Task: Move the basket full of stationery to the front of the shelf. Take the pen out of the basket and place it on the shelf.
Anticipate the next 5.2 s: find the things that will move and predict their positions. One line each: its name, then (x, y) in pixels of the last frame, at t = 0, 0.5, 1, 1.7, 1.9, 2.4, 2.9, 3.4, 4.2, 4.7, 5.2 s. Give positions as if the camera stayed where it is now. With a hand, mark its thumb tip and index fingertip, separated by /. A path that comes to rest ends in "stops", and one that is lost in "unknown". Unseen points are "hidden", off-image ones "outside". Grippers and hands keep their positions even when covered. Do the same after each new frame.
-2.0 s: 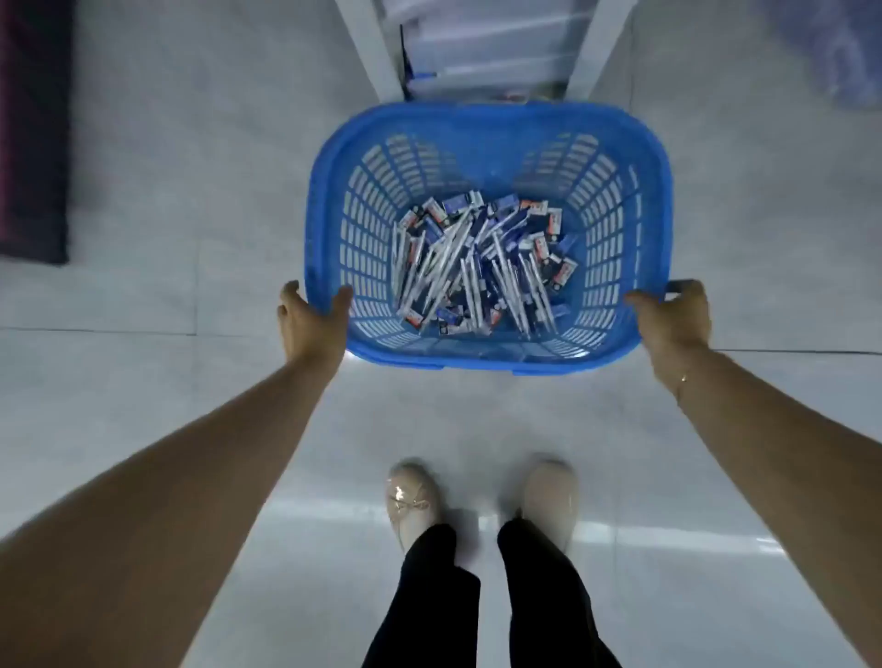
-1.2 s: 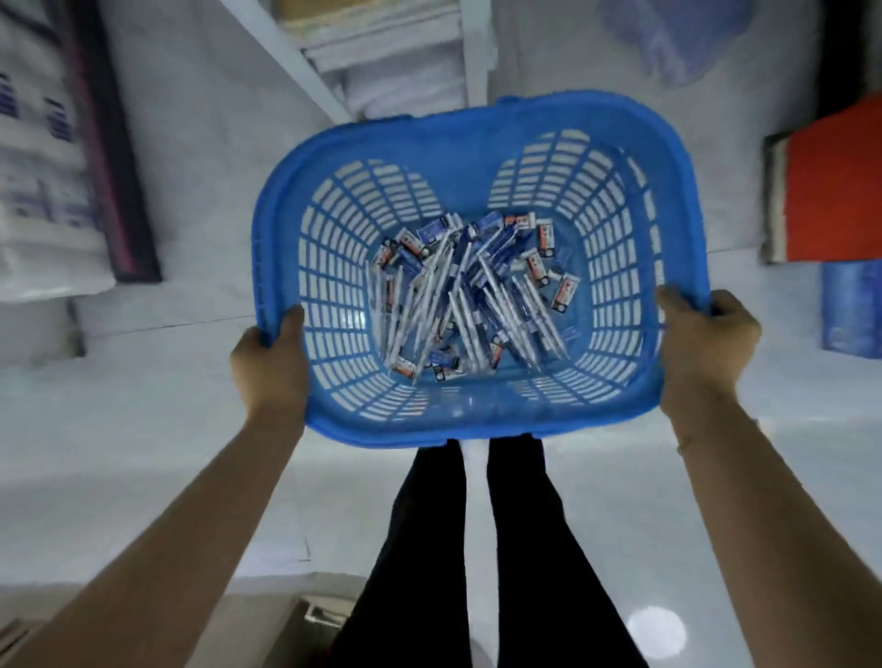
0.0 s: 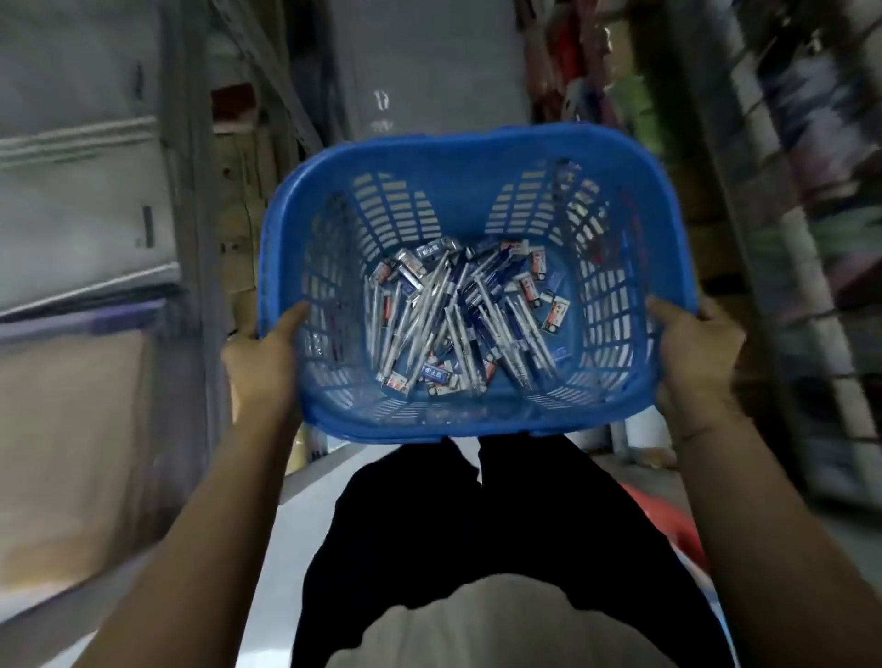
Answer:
blue plastic basket: (477, 284) (411, 15) outside outside outside outside outside outside (453, 79) (450, 117) (446, 133)
left hand: (305, 302)/(293, 317) (264, 26)/(261, 58) outside outside outside outside outside outside (516, 58)/(520, 63) (510, 98)/(512, 99) (471, 124)/(482, 129)
right hand: (645, 297)/(652, 301) outside outside outside outside outside outside outside (392, 79)/(387, 62) (396, 112)/(393, 115) (437, 123)/(428, 120)

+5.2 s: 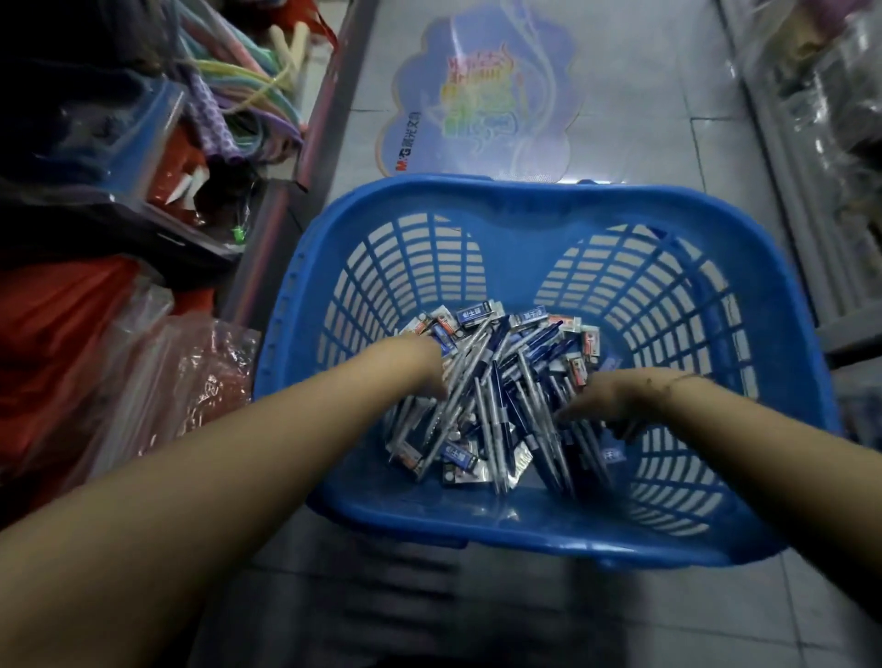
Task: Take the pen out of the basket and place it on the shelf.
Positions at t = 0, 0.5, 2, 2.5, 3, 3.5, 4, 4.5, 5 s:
bunch of white pens: hidden (435, 399) (409, 396) (420, 412) (407, 405) (419, 377) (419, 361) (412, 335) (427, 364)
bunch of blue and white pens: (554, 420) (554, 420) (550, 410) (539, 388) (545, 381) (565, 373) (573, 358) (502, 345) (532, 351)
left hand: (449, 390)/(419, 380) (472, 401)/(409, 340) (428, 390)/(408, 377) (457, 406)/(427, 391) (421, 392)/(414, 383) (441, 374)/(452, 366) (445, 367)/(436, 360) (418, 344)/(406, 315) (455, 350)/(448, 352)
right hand: (555, 418)/(588, 425) (516, 421)/(560, 393) (528, 390)/(535, 387) (533, 379)/(537, 388) (528, 372)/(540, 375) (536, 370)/(542, 369) (560, 360)/(567, 349) (497, 346)/(502, 346) (525, 368)/(531, 369)

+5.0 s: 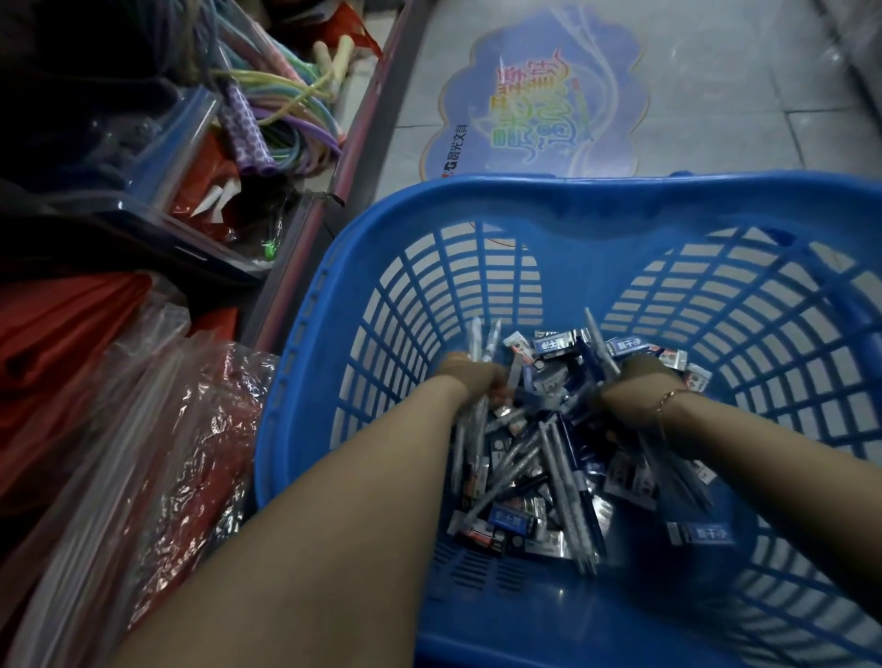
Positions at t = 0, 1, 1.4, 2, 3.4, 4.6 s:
bunch of white pens: (471, 397) (455, 387) (474, 369) (457, 416) (453, 449) (488, 461)
bunch of blue and white pens: (627, 399) (528, 434) (561, 418) (552, 412) hidden hidden
left hand: (505, 382)/(497, 384) (473, 400)/(458, 372) (497, 378)/(477, 351) (448, 406)/(455, 374) (475, 431)/(484, 418) (595, 389)/(579, 383)
right hand: (592, 407)/(600, 409) (492, 435)/(501, 433) (526, 422)/(541, 417) (522, 422)/(531, 401) (508, 480)/(501, 452) (724, 417)/(743, 434)

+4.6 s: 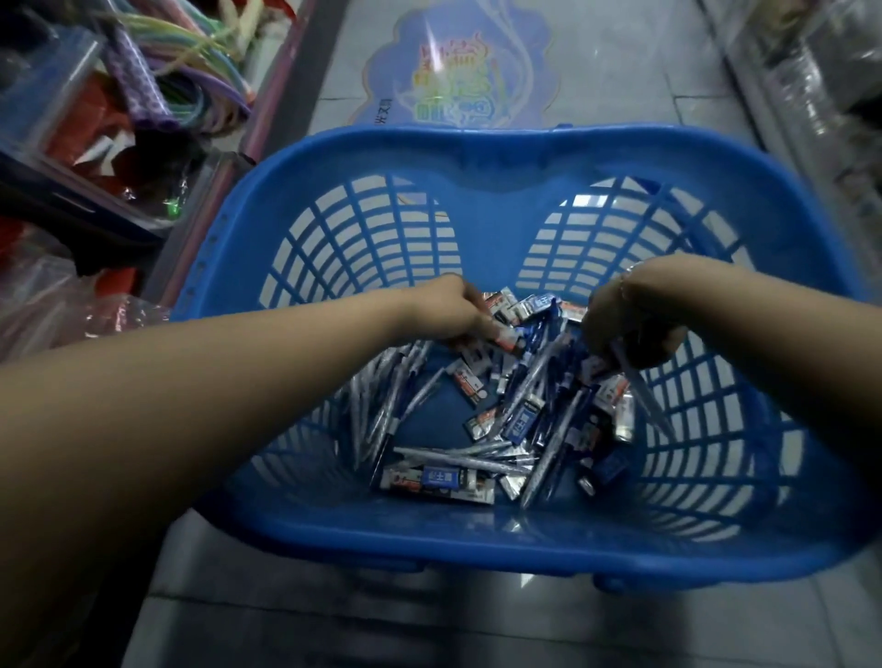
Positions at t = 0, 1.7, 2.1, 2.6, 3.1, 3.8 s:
left hand: (503, 333)/(489, 330) (537, 406)/(515, 394) (497, 366)/(499, 363) unknown
right hand: (610, 348)/(621, 358) (518, 363)/(531, 358) (480, 327)/(487, 336) unknown

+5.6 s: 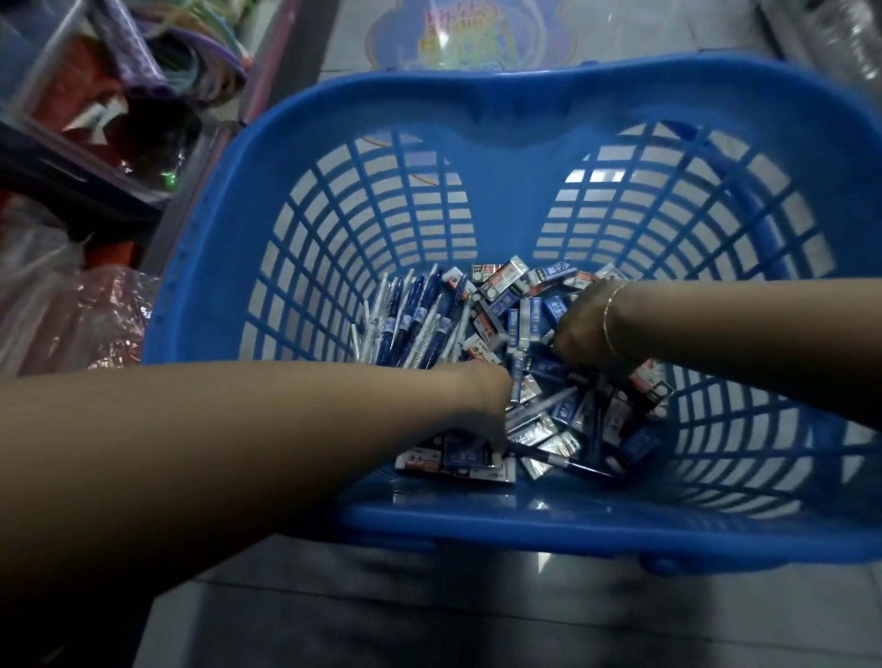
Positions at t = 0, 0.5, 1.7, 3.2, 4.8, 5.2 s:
handful of wrapped erasers: hidden hidden (489, 439) (489, 439) (502, 440) (600, 430)
left hand: (507, 442)/(487, 431) (502, 453)/(486, 449) (435, 310)/(433, 311) (459, 353)/(454, 346) (444, 364)/(447, 361) unknown
right hand: (602, 377)/(592, 363) (624, 340)/(631, 343) (479, 287)/(469, 255) (545, 375)/(525, 328) (496, 445)/(447, 428) unknown

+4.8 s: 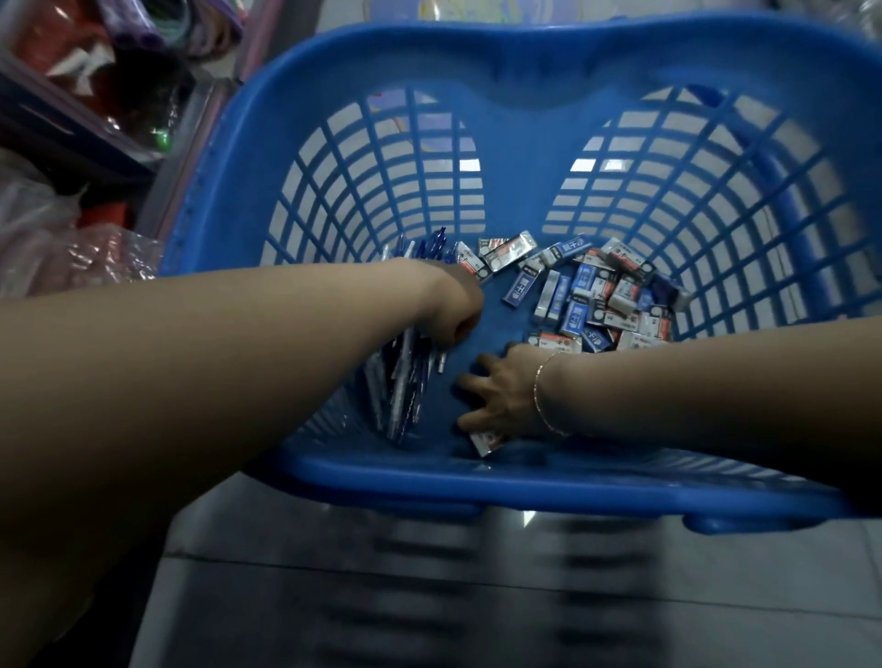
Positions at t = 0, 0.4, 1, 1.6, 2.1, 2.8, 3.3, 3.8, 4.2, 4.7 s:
handful of wrapped erasers: (517, 413) (614, 404) stops
white and orange eraser: (470, 260) (470, 260) (470, 260) (470, 260) (470, 260) (486, 295) (562, 292) (561, 343) (561, 343) hidden

